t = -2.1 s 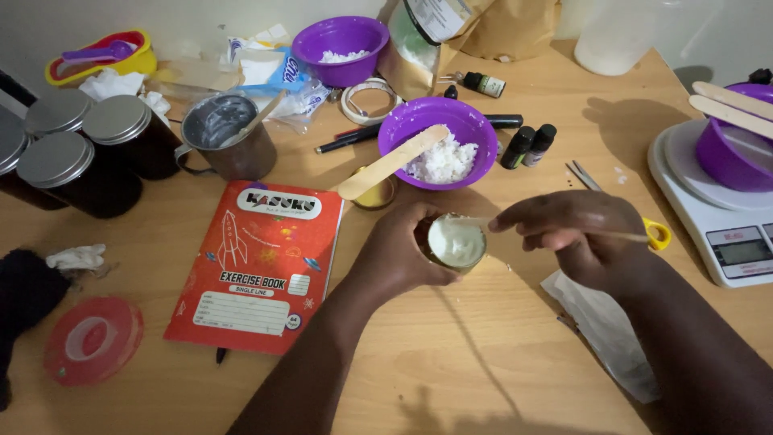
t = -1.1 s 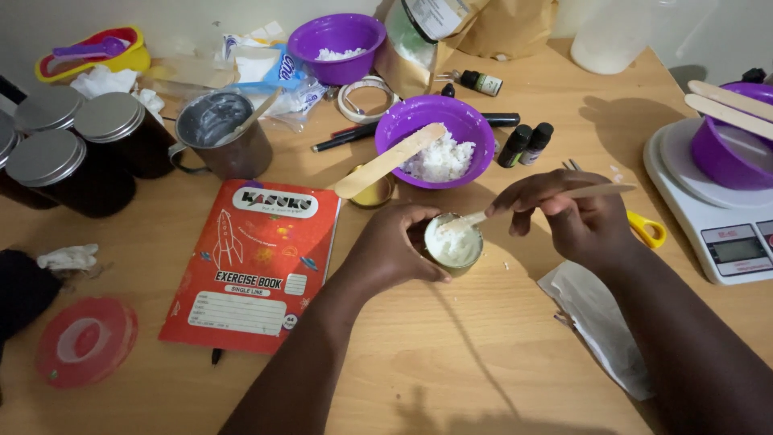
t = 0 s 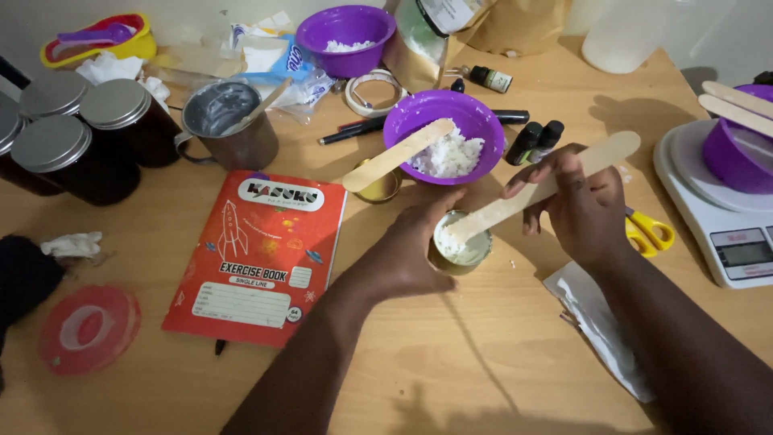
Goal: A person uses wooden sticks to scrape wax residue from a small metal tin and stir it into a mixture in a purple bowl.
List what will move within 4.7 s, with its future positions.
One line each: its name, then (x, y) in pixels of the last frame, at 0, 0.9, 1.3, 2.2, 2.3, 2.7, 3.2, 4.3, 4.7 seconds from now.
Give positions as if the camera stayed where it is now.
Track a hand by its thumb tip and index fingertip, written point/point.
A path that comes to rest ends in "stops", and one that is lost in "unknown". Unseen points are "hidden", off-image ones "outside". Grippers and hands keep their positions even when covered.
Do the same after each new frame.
wooden craft stick: (543, 185) (566, 206) (545, 248) (546, 188) (544, 186) (529, 177) (574, 185) (562, 209) (553, 201)
left hand: (452, 287)/(462, 192) (468, 271)/(457, 219) (460, 270)/(466, 223) (456, 275)/(445, 207) (458, 276)/(451, 215) (463, 277)/(455, 208) (473, 293)/(454, 198) (450, 274)/(453, 235) (452, 277)/(451, 213)
right hand: (575, 158)/(533, 182) (583, 204)/(546, 202) (551, 246)/(518, 248) (559, 184)/(529, 190) (557, 177)/(527, 190) (547, 148)/(519, 172) (595, 171)/(564, 185) (569, 204)/(542, 209) (561, 190)/(531, 200)

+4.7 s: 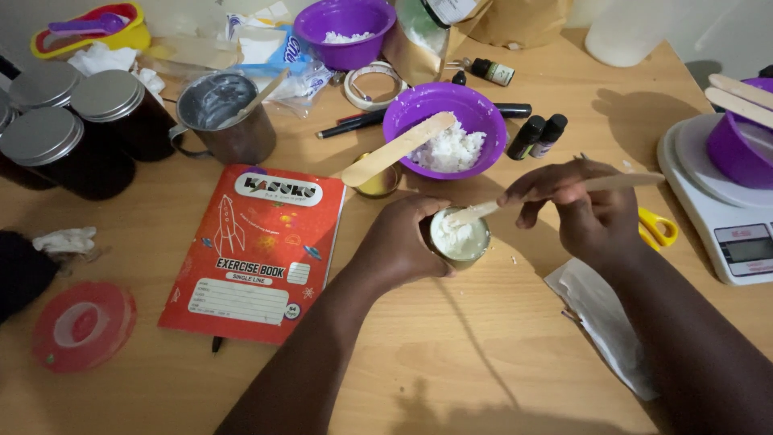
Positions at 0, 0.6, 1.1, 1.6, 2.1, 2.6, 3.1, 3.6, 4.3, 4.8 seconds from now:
small metal candle tin: (458, 237) (462, 242) (458, 236) (457, 235) (464, 239) (457, 177) (441, 77) (474, 61) (449, 88) (456, 230)
wooden craft stick: (556, 196) (574, 188) (554, 234) (540, 217) (542, 175) (607, 195) (576, 140) (582, 126) (578, 135) (554, 139)
left hand: (452, 273)/(451, 208) (469, 287)/(453, 197) (470, 272)/(458, 212) (463, 275)/(465, 213) (465, 276)/(471, 212) (465, 195)/(461, 130) (417, 109)/(473, 60) (459, 77)/(505, 59) (427, 117)/(448, 39) (479, 268)/(440, 196)
right hand: (564, 185)/(534, 195) (585, 174)/(552, 188) (564, 234)/(531, 240) (537, 217)/(506, 220) (564, 140)/(533, 161) (654, 218)/(596, 189) (601, 151)/(575, 136) (603, 135)/(575, 120) (598, 134)/(577, 132) (571, 134)/(553, 138)

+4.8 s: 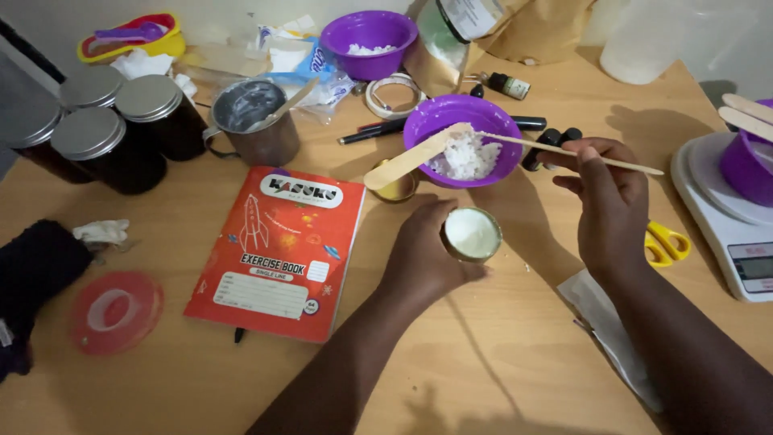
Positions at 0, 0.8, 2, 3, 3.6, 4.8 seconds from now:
wooden craft stick: (568, 152) (542, 145) (573, 154) (609, 195) (547, 247) (554, 188)
left hand: (492, 274)/(455, 204) (383, 167)/(395, 170) (380, 166)/(393, 169) (474, 276)/(455, 217) (480, 274)/(479, 224) (479, 285)/(461, 212)
right hand: (585, 148)/(567, 151) (560, 159)/(549, 141) (594, 154)/(581, 156) (639, 189)/(611, 179) (550, 242)/(529, 231) (562, 173)/(552, 175)

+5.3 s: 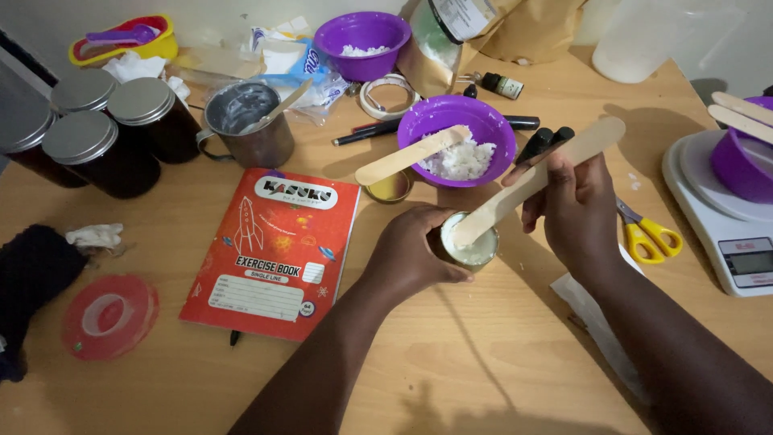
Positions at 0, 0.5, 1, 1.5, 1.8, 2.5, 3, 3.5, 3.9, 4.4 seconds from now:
wooden craft stick: (540, 181) (531, 182) (527, 192) (558, 181) (593, 179) (553, 249) (548, 248) (546, 231) (536, 197) (538, 172)
left hand: (472, 283)/(459, 212) (473, 282)/(459, 209) (475, 278)/(464, 212) (456, 276)/(455, 182) (470, 276)/(456, 213) (475, 278)/(474, 227) (475, 281)/(472, 218) (477, 283)/(477, 220) (476, 280)/(469, 215) (475, 280)/(464, 212)
right hand: (562, 155)/(549, 161) (558, 152)/(537, 159) (560, 162)/(542, 167) (599, 149)/(574, 166) (634, 161)/(608, 165) (559, 246)/(533, 233) (539, 258)/(526, 239) (538, 224)/(524, 217) (542, 188)/(523, 186) (544, 157)/(527, 162)

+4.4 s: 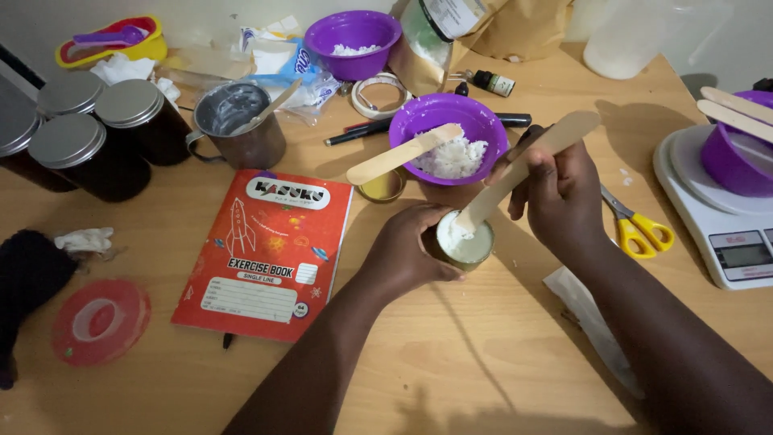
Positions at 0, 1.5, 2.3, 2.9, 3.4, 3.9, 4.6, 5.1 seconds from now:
wooden craft stick: (527, 169) (571, 196) (536, 227) (531, 175) (518, 165) (553, 172) (537, 264) (526, 209)
left hand: (467, 278)/(456, 210) (462, 275)/(455, 213) (475, 280)/(467, 220) (476, 278)/(462, 212) (475, 284)/(460, 215) (468, 286)/(457, 192) (469, 272)/(463, 216) (463, 280)/(461, 216)
right hand: (533, 154)/(516, 159) (587, 194)/(565, 186) (528, 227)/(513, 219) (538, 172)/(515, 173) (535, 141)/(522, 156) (580, 153)/(555, 167) (527, 260)/(519, 250) (529, 201)/(506, 200)

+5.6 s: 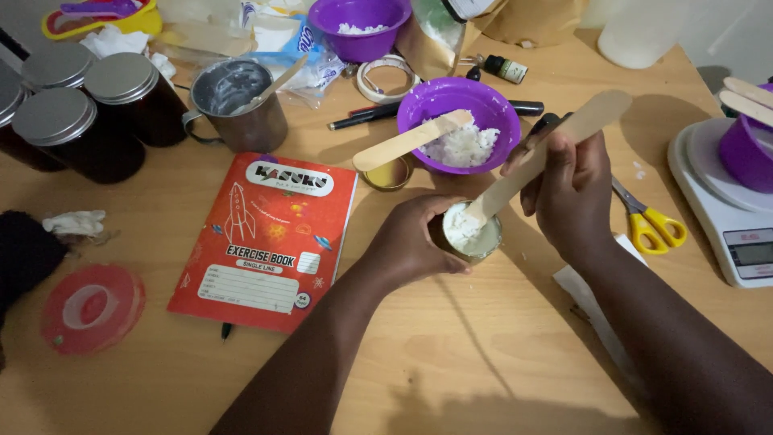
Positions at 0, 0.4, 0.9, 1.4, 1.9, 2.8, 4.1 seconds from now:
small metal candle tin: (469, 231) (467, 231) (470, 233) (486, 145) (486, 86) (481, 117) (481, 231)
wooden craft stick: (547, 155) (534, 153) (535, 175) (625, 162) (589, 140) (594, 140) (531, 139)
wooden craft stick: (413, 139) (413, 139) (413, 139) hidden hidden hidden (430, 138)
left hand: (477, 273)/(467, 200) (476, 278)/(469, 203) (476, 273)/(475, 201) (473, 159)/(503, 100) (455, 106)/(518, 69) (476, 139)/(461, 83) (402, 151)/(401, 146)
right hand: (563, 133)/(539, 138) (549, 121)/(529, 137) (565, 141)/(545, 152) (616, 165)/(611, 165) (592, 142)/(573, 132) (600, 130)/(582, 136) (543, 146)/(530, 135)

